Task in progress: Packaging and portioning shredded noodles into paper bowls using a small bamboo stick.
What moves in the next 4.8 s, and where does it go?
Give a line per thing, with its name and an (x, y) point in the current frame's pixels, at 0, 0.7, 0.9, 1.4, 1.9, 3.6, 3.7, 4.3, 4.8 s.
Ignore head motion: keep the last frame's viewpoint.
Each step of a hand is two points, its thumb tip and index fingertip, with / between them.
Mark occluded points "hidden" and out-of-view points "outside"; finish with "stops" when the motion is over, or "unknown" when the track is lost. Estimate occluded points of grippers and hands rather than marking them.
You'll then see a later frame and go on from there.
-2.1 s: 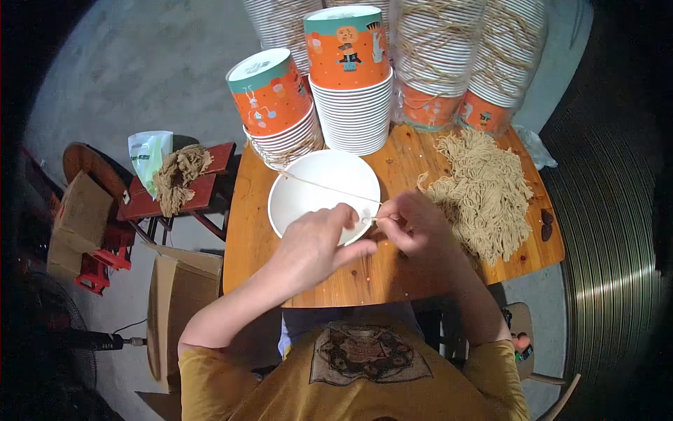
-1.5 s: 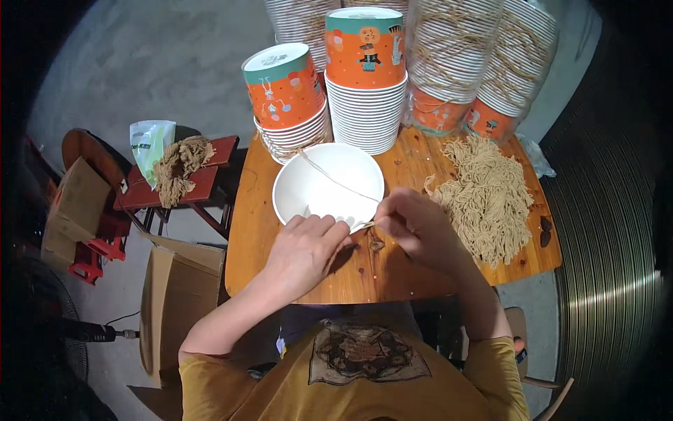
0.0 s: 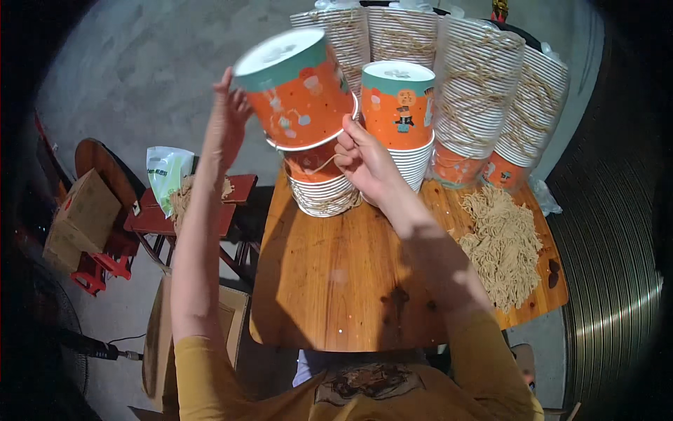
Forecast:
orange and teal paper bowl: (297, 93) (322, 133) (312, 133) stops
orange and teal paper bowl: (399, 104) (399, 104) (399, 106) (398, 96) (408, 79) (384, 231) stops
left hand: (211, 84)/(232, 72) (310, 128)/(280, 98) (362, 91)/(345, 68) (368, 58)/(374, 63) (366, 35)/(390, 18) (393, 300)/(416, 286) (395, 301)/(417, 288) (419, 321)/(438, 309) (421, 332)/(441, 312)
right hand: (348, 117)/(349, 127) (423, 142)/(439, 126) (408, 117)/(439, 91) (400, 100)/(436, 73) (428, 52)/(459, 35) (482, 255)/(483, 250) (482, 254)/(483, 250) (492, 253)/(494, 248) (487, 250)/(489, 247)

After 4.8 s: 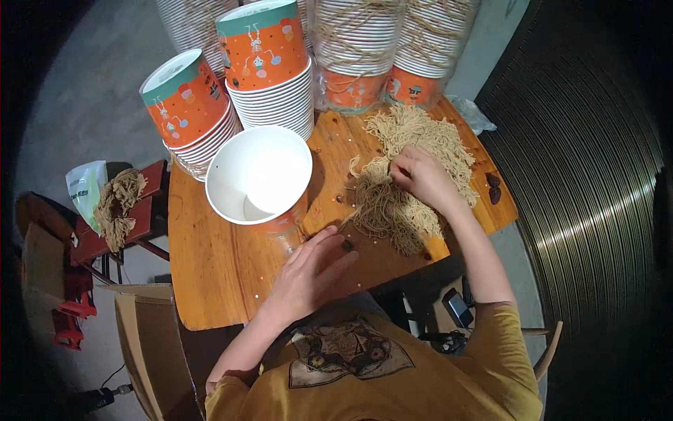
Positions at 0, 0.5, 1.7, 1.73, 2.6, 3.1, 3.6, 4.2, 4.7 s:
orange and teal paper bowl: (260, 181) (260, 181) (260, 181) (260, 181) (260, 181) (260, 181) (259, 178) (242, 185) (244, 187)
tan twine strand: hidden (370, 183) (315, 231) (311, 232) (310, 235) (311, 232) (315, 218) (289, 192) (287, 193)
left hand: (338, 280)/(353, 253) (373, 202)/(370, 172) (321, 251)/(308, 251) (328, 251)/(314, 251) (300, 247)/(289, 242) (308, 245)/(300, 239) (293, 222)/(280, 207) (262, 213)/(270, 182) (265, 218)/(276, 183)
right hand: (401, 171)/(403, 168) (371, 177)/(370, 173) (323, 216)/(315, 211) (314, 223)/(306, 225) (324, 228)/(321, 231) (315, 236)/(312, 239) (321, 220)/(325, 221) (294, 200)/(304, 195) (290, 201)/(298, 195)

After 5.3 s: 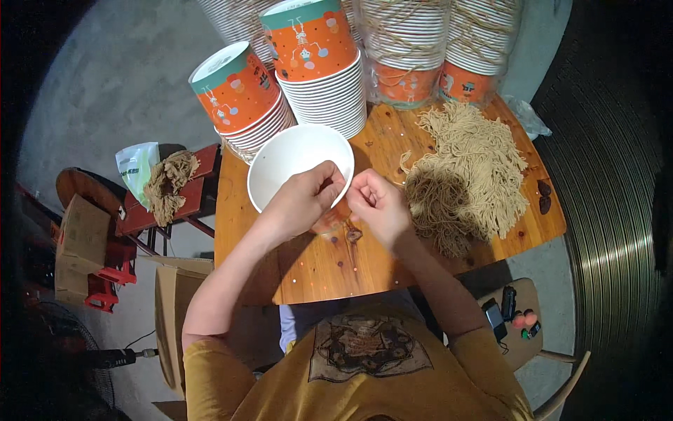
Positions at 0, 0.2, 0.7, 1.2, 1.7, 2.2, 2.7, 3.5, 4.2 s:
orange and teal paper bowl: (301, 175) (300, 176) (307, 178) (307, 179) (312, 178) (313, 176) (311, 177) (318, 177) (318, 177)
tan twine strand: (348, 189) (348, 191) (354, 186) (352, 174) (368, 172) (370, 170) (371, 161) (374, 176) (372, 176)
left hand: (338, 189)/(336, 192) (323, 172)/(321, 180) (345, 157)/(348, 163) (356, 168)/(360, 175) (363, 174)/(365, 183) (361, 172)/(364, 177) (365, 166)/(365, 176) (367, 174)/(371, 170) (361, 179)/(360, 166)
right hand: (346, 195)/(349, 193) (357, 199)/(359, 200) (358, 193)/(364, 191) (353, 174)/(360, 171) (372, 167)/(379, 174) (380, 166)/(381, 171) (372, 165)/(372, 162) (368, 192)/(380, 196) (375, 189)/(381, 183)

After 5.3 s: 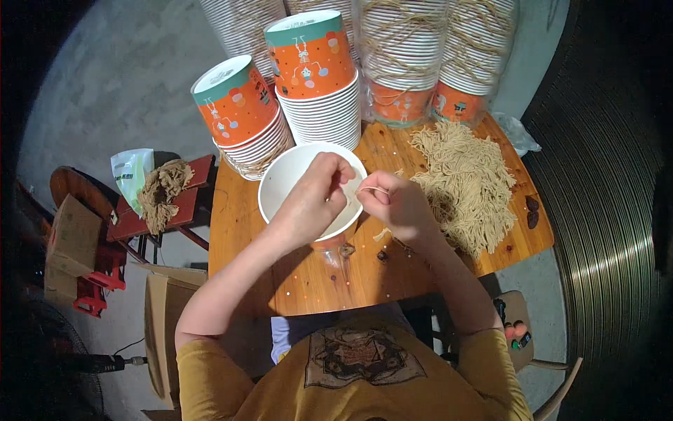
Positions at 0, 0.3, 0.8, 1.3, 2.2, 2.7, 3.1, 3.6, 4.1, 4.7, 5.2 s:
left hand: (342, 192)/(347, 178) (351, 196)/(349, 192) (347, 193)/(343, 190) (341, 196)/(341, 187) (350, 187)/(344, 178) (353, 188)/(346, 178) (353, 191)/(348, 176) (356, 189)/(348, 172) (357, 190)/(348, 170) (360, 194)/(354, 171) (363, 194)/(358, 175)
right hand: (363, 196)/(365, 197) (363, 198)/(366, 194) (362, 198)/(366, 194) (364, 198)/(368, 194) (366, 194)/(370, 191) (366, 195)/(372, 189) (365, 194)/(368, 190) (371, 196)/(371, 186) (367, 200)/(370, 189) (376, 195)/(378, 194) (384, 182)/(377, 193)

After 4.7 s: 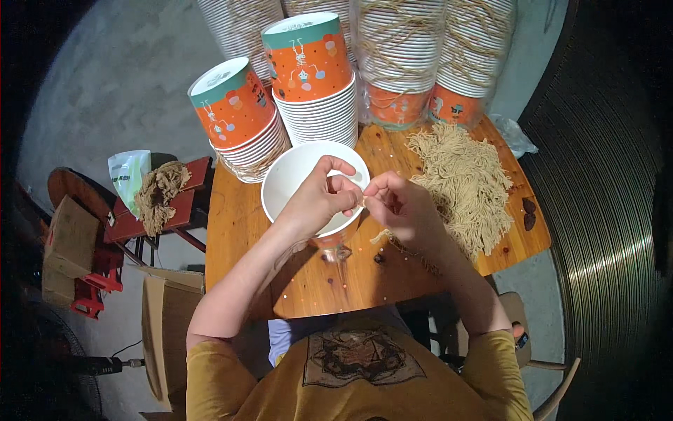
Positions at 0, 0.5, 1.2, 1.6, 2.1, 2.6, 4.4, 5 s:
orange and teal paper bowl: (316, 194) (318, 194) (317, 194) (316, 192) (315, 192) (313, 191) (300, 190) (297, 207)
tan twine strand: (363, 199) (367, 202) (363, 204) (366, 203) (361, 204) (362, 203) (357, 208) (307, 216)
left hand: (356, 198)/(350, 175) (359, 197)/(354, 178) (356, 206)/(355, 190) (359, 208)/(350, 206) (350, 204)/(347, 199) (347, 205)/(348, 198) (323, 226)/(320, 213) (293, 240)/(291, 228)
right hand: (372, 199)/(374, 198) (380, 186)/(373, 197) (374, 196)/(367, 198) (373, 194)/(368, 197) (371, 197)/(368, 201) (374, 197)/(371, 203) (375, 217)/(378, 216) (320, 204)/(324, 198)

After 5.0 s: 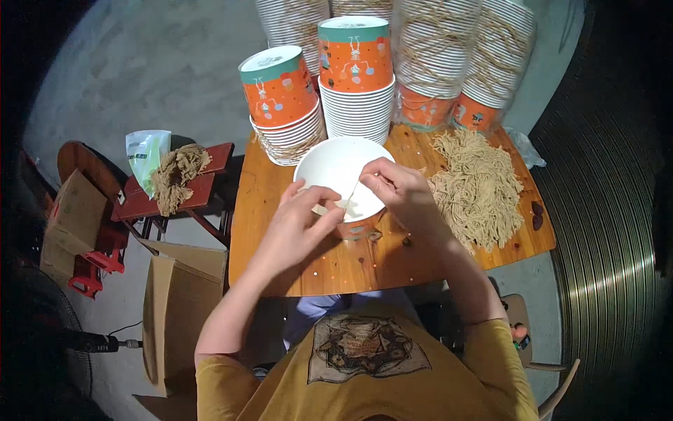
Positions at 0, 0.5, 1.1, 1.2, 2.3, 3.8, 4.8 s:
orange and teal paper bowl: (344, 184) (335, 179) (339, 190) (339, 191) (332, 185) (320, 204) (325, 202)
tan twine strand: (352, 193) (355, 186) (344, 189) (344, 189) (328, 182) (351, 195) (327, 109)
left hand: (337, 214)/(335, 203) (337, 210)/(332, 215) (317, 223)/(313, 226) (312, 221)/(310, 223) (277, 188)/(287, 183) (285, 181)/(284, 165) (290, 182)/(287, 166)
right hand: (367, 182)/(369, 178) (372, 167)/(374, 167) (360, 166)/(365, 166) (360, 170)/(365, 170) (368, 185)/(373, 197) (422, 221)/(413, 217) (337, 18)/(326, 12)

